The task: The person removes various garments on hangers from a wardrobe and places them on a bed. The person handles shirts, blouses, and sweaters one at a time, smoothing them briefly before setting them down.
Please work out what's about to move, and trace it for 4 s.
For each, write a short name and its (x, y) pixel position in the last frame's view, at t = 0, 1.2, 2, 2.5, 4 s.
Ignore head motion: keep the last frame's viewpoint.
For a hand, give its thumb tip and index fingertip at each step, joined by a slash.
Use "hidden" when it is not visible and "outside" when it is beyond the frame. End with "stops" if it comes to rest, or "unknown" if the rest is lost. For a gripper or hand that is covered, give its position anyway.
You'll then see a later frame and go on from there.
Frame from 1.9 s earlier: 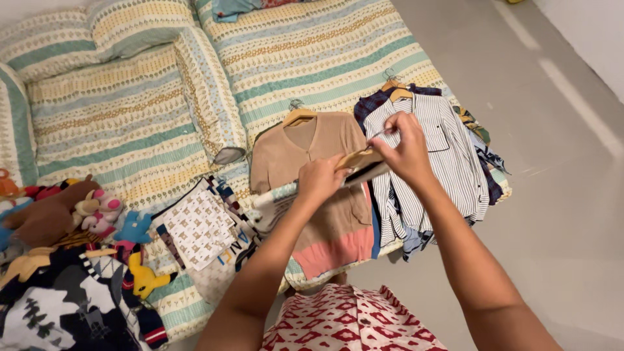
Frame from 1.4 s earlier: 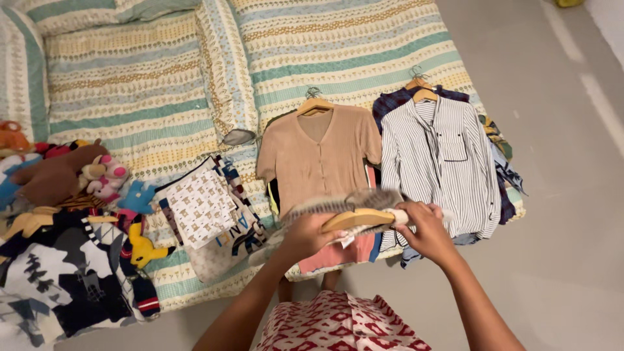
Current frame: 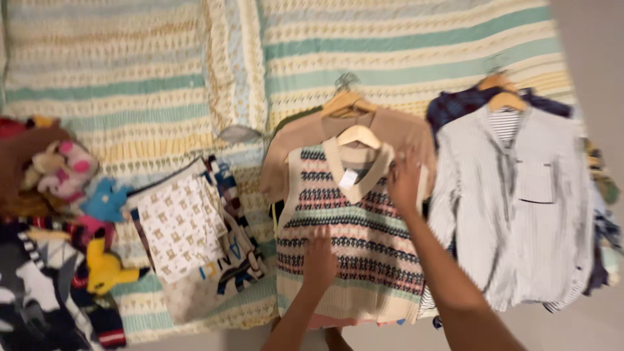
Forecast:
left hand: (334, 254)/(327, 229) outside unknown
right hand: (392, 171)/(395, 149) outside unknown

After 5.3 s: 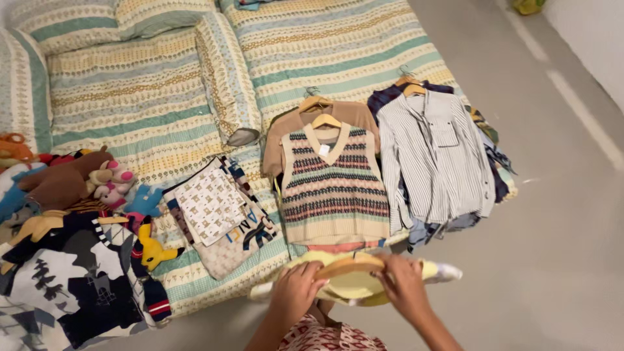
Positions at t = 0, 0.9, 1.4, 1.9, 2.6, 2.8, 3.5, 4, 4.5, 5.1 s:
yellow and lilac houndstooth vest on hanger: (353, 286) (330, 204) (318, 217) (309, 138) stops
left hand: (325, 280)/(320, 267) (306, 140)/(306, 134) (286, 128)/(280, 123) (306, 184)/(297, 163) (391, 283)/(417, 265) outside outside unknown
right hand: (376, 271)/(375, 256) (327, 96)/(322, 92) (328, 156)/(328, 144) (330, 182)/(334, 158) (390, 300)/(429, 299) outside outside unknown

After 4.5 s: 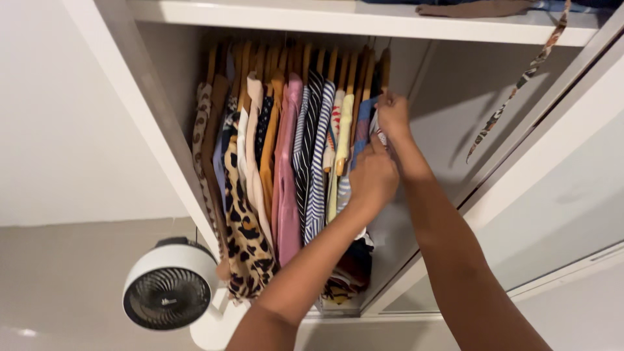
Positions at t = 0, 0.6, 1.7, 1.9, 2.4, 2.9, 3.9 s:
red, white and blue plaid vest on hanger: (379, 132) (306, 264) outside hidden hidden outside hidden
left hand: (390, 154)/(374, 133) (304, 283)/(295, 271) unknown
right hand: (382, 93)/(377, 100) (295, 255)/(300, 233) unknown

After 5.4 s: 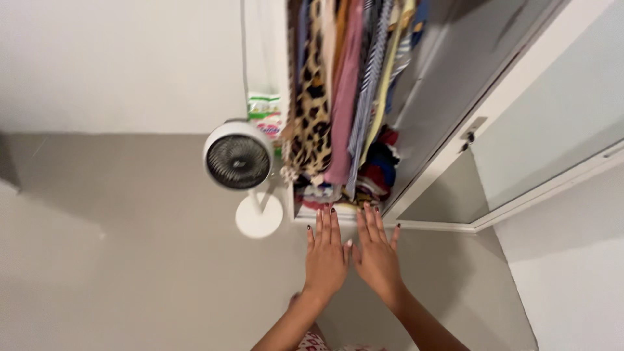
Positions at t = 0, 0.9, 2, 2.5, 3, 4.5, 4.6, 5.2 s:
blue and maroon knit vest on hanger: (417, 29) (417, 29) (485, 101) (472, 153) (366, 203) outside outside outside
left hand: (348, 242)/(331, 214) (466, 23)/(458, 0) outside (502, 67)/(503, 43) (337, 206)/(321, 179) outside outside outside
right hand: (354, 246)/(360, 211) outside (549, 29)/(549, 18) (539, 103)/(535, 93) (401, 181)/(374, 158) outside outside outside

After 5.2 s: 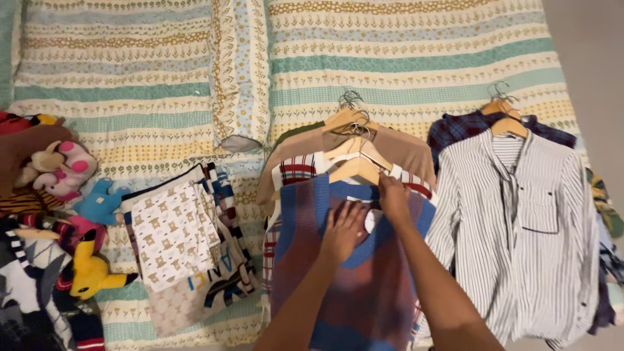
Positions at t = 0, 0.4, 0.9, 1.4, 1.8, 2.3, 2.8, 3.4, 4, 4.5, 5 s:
left hand: (360, 232)/(363, 207) (357, 216)/(361, 197) (327, 328)/(332, 297) outside outside outside outside unknown
right hand: (381, 185)/(381, 174) (374, 159)/(372, 140) (329, 330)/(342, 298) outside outside outside outside unknown

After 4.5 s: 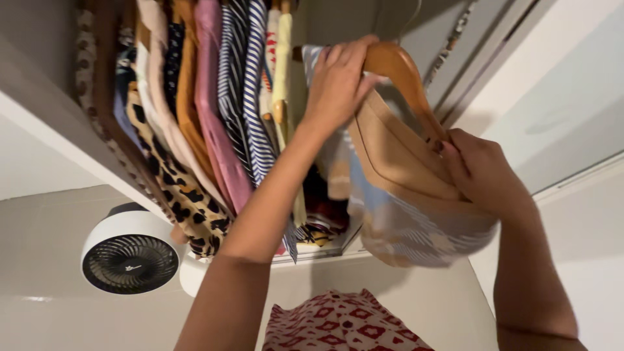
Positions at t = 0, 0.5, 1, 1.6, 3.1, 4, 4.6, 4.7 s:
tan and light blue plaid vest on hanger: (405, 180) (397, 218) (303, 205) (176, 315) outside outside outside outside
left hand: (383, 78)/(372, 36) (400, 172)/(402, 139) (237, 193)/(160, 165) outside unknown
right hand: (444, 143)/(439, 144) (534, 122)/(481, 140) (351, 165)/(376, 149) outside unknown

